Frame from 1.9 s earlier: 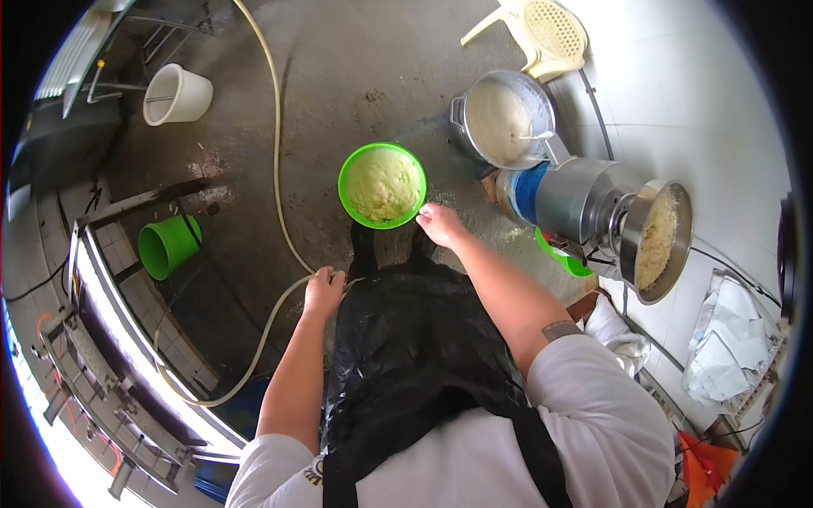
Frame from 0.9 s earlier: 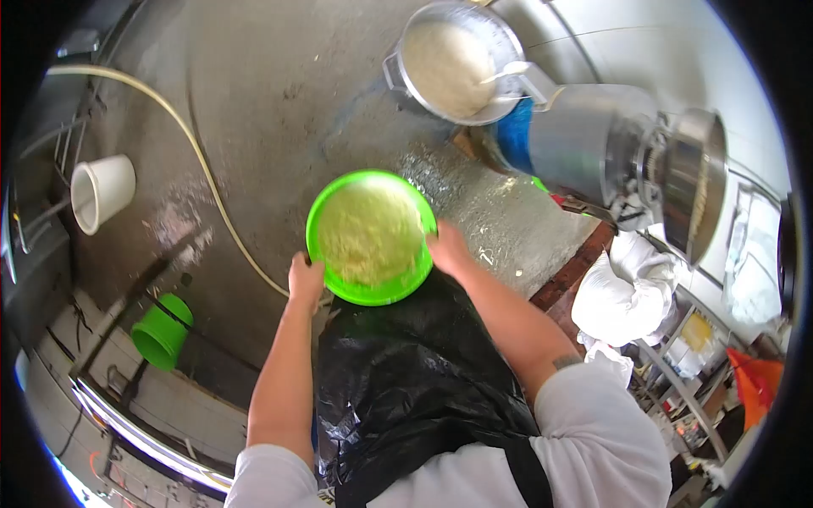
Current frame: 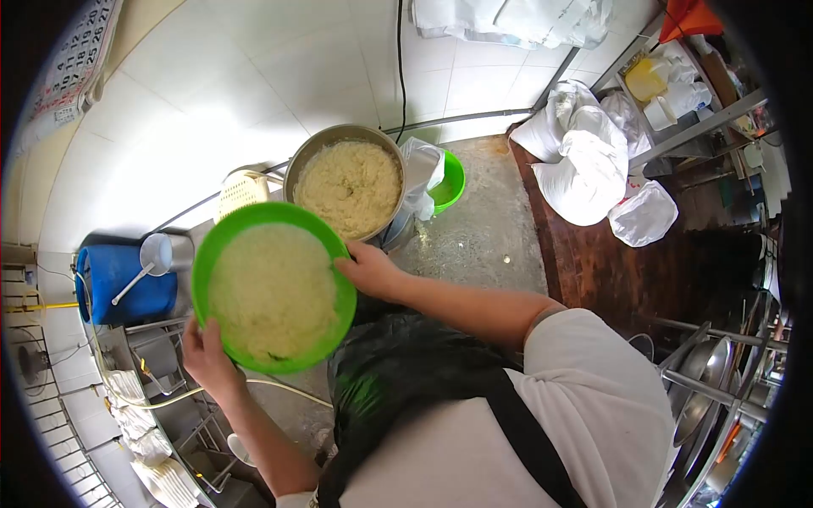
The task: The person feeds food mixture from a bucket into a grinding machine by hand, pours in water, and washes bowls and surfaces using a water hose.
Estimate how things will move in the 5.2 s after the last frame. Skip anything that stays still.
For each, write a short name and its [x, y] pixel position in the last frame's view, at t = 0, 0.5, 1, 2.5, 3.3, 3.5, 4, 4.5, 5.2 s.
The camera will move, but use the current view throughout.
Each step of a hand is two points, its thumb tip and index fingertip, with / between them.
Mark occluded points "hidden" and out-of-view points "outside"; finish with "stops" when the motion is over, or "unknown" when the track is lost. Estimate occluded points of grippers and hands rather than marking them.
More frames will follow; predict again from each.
large green plastic bucket: [273, 288] [239, 204] [223, 192] [241, 180] [270, 164] [283, 164] [286, 168] [245, 172] [246, 174]
left hand: [209, 319]/[202, 310] [203, 173]/[192, 182] [212, 155]/[199, 163] [235, 138]/[217, 147] [250, 128]/[231, 138] [261, 125]/[241, 133] [259, 131]/[241, 139] [261, 130]/[239, 135] [234, 130]/[218, 144]
right hand: [338, 265]/[340, 256] [362, 196]/[360, 176] [343, 199]/[323, 170] [348, 183]/[340, 165] [365, 207]/[353, 183] [355, 211]/[342, 192] [365, 213]/[357, 210] [249, 208]/[230, 194] [351, 198]/[349, 188]

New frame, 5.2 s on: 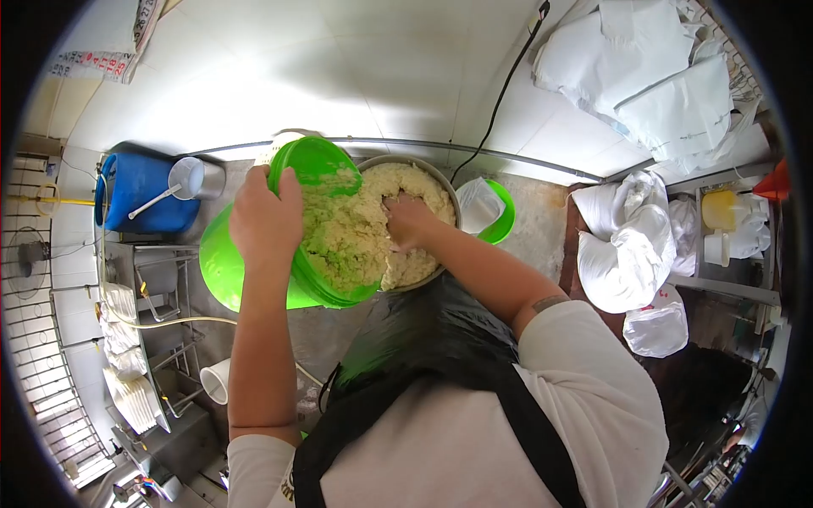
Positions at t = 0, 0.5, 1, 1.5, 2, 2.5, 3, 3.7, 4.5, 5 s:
large green plastic bucket: [292, 229] [307, 226] [316, 229] [338, 227] [342, 230] [335, 233] [286, 240] [264, 250] [304, 231] [313, 229]
left hand: [288, 172]/[266, 174] [291, 167]/[271, 170] [305, 167]/[281, 166] [312, 164]/[287, 162] [311, 166]/[289, 163] [312, 166]/[286, 164] [321, 173]/[295, 174] [278, 178]/[259, 179] [259, 184]/[243, 186] [275, 177]/[258, 177]
right hand: [396, 245]/[398, 231] [398, 265]/[397, 225] [394, 255]/[396, 240] [392, 253]/[389, 231] [405, 270]/[399, 240] [393, 260]/[388, 243] [324, 271]/[306, 245] [387, 255]/[382, 214] [386, 258]/[375, 217] [393, 257]/[384, 242]

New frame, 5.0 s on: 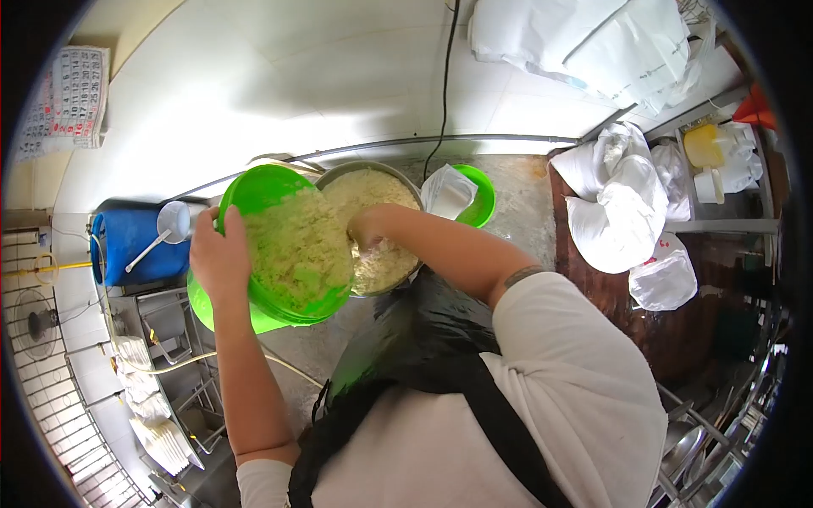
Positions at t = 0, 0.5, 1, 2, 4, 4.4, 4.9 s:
large green plastic bucket: [276, 248] [293, 241] [300, 244] [306, 240] [324, 219] [312, 217] [247, 234]
left hand: [230, 209]/[218, 211] [247, 193]/[229, 195] [248, 195]/[232, 197] [257, 191]/[235, 190] [313, 185]/[268, 174] [265, 177]/[253, 175] [309, 187]/[285, 176]
right hand: [370, 259]/[360, 247] [373, 255]/[365, 237] [367, 249]/[358, 232] [380, 218]/[374, 214] [474, 203]/[472, 204] [486, 192]/[483, 194] [256, 232]/[250, 219]

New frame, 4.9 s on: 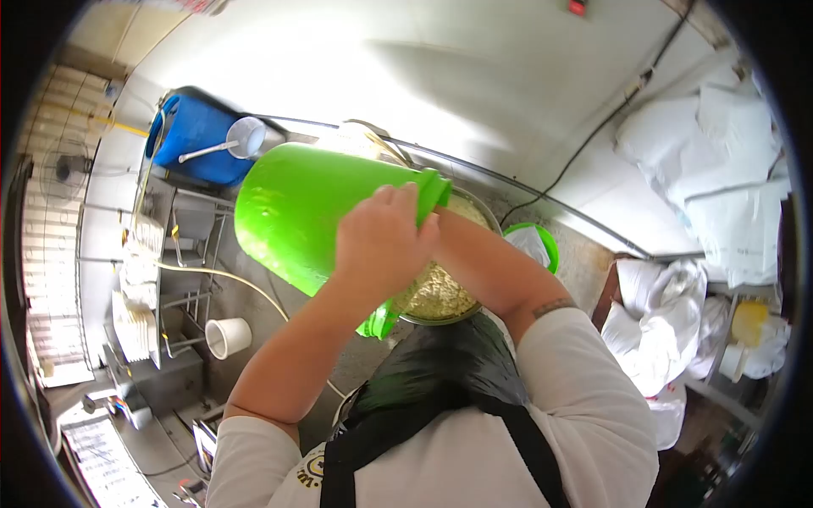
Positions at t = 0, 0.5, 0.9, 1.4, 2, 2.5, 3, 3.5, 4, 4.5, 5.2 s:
large green plastic bucket: [337, 229] [299, 238] [301, 239] [308, 244] [311, 242] [301, 250] [299, 251] [315, 240] [334, 237] [357, 239] [359, 237]
left hand: [427, 217]/[405, 188] [343, 175]/[331, 161] [314, 163]/[303, 163] [304, 177]/[289, 167] [285, 184]/[272, 179] [300, 184]/[284, 177] [311, 182]/[294, 176] [340, 177]/[317, 168] [334, 174]/[309, 165] [342, 174]/[317, 159] [355, 175]/[329, 162]
right hand: [339, 217]/[336, 197] [341, 221]/[344, 202] [422, 269]/[427, 227] [419, 284]/[435, 255] [429, 292]/[432, 268] [422, 278]/[423, 262] [424, 296]/[419, 260] [431, 282]/[432, 268] [435, 307]/[426, 258] [430, 282]/[428, 264] [431, 289]/[427, 280]

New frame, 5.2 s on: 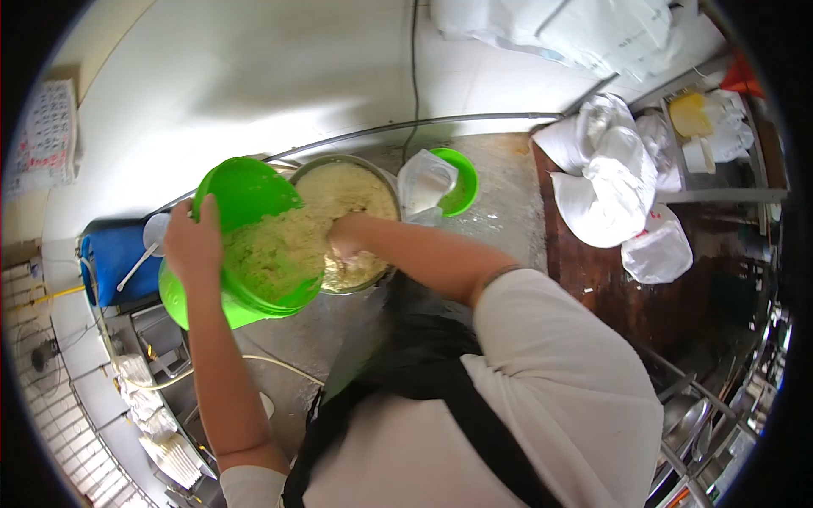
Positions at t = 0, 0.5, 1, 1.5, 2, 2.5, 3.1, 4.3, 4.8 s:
large green plastic bucket: [244, 244] [219, 261] [209, 273] [202, 285] [202, 279] [204, 271] [219, 258] [203, 290] [205, 287]
left hand: [208, 197]/[191, 201] [216, 204]/[196, 204] [202, 204]/[193, 214] [252, 227]/[231, 217] [178, 221]/[171, 221] [177, 220]/[170, 220] [167, 241]/[167, 239] [178, 240]/[175, 236] [176, 238]/[174, 235]
right hand: [353, 254]/[348, 249] [346, 245]/[346, 229] [364, 256]/[342, 230] [252, 261]/[241, 246] [284, 255]/[278, 244] [330, 259]/[316, 223] [345, 247]/[348, 231] [335, 253]/[332, 229] [348, 276]/[318, 235]

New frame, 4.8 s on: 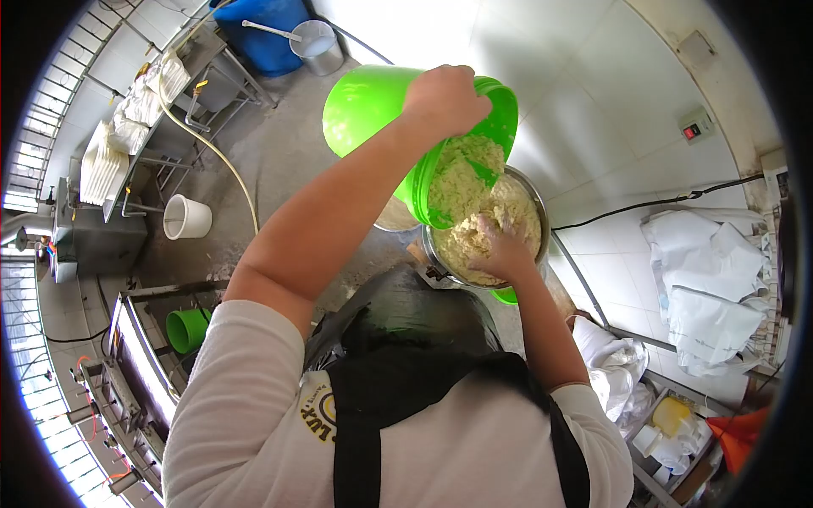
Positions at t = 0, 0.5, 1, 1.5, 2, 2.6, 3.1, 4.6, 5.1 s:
large green plastic bucket: [423, 140] [456, 142] [467, 147] [471, 160] [466, 157] [434, 138] [450, 141] [429, 143] [439, 147]
left hand: [479, 99]/[463, 89] [489, 107]/[474, 89] [495, 124]/[483, 93] [506, 225]/[515, 174] [493, 150]/[492, 109] [441, 111]/[437, 80] [457, 121]/[455, 87] [416, 109]/[413, 85] [421, 118]/[421, 88]
right hand: [471, 264]/[486, 219] [480, 234]/[488, 218] [468, 244]/[473, 224] [425, 155]/[434, 125] [444, 163]/[446, 126] [477, 243]/[489, 211] [473, 237]/[479, 234] [462, 241]/[474, 206] [478, 236]/[484, 226]

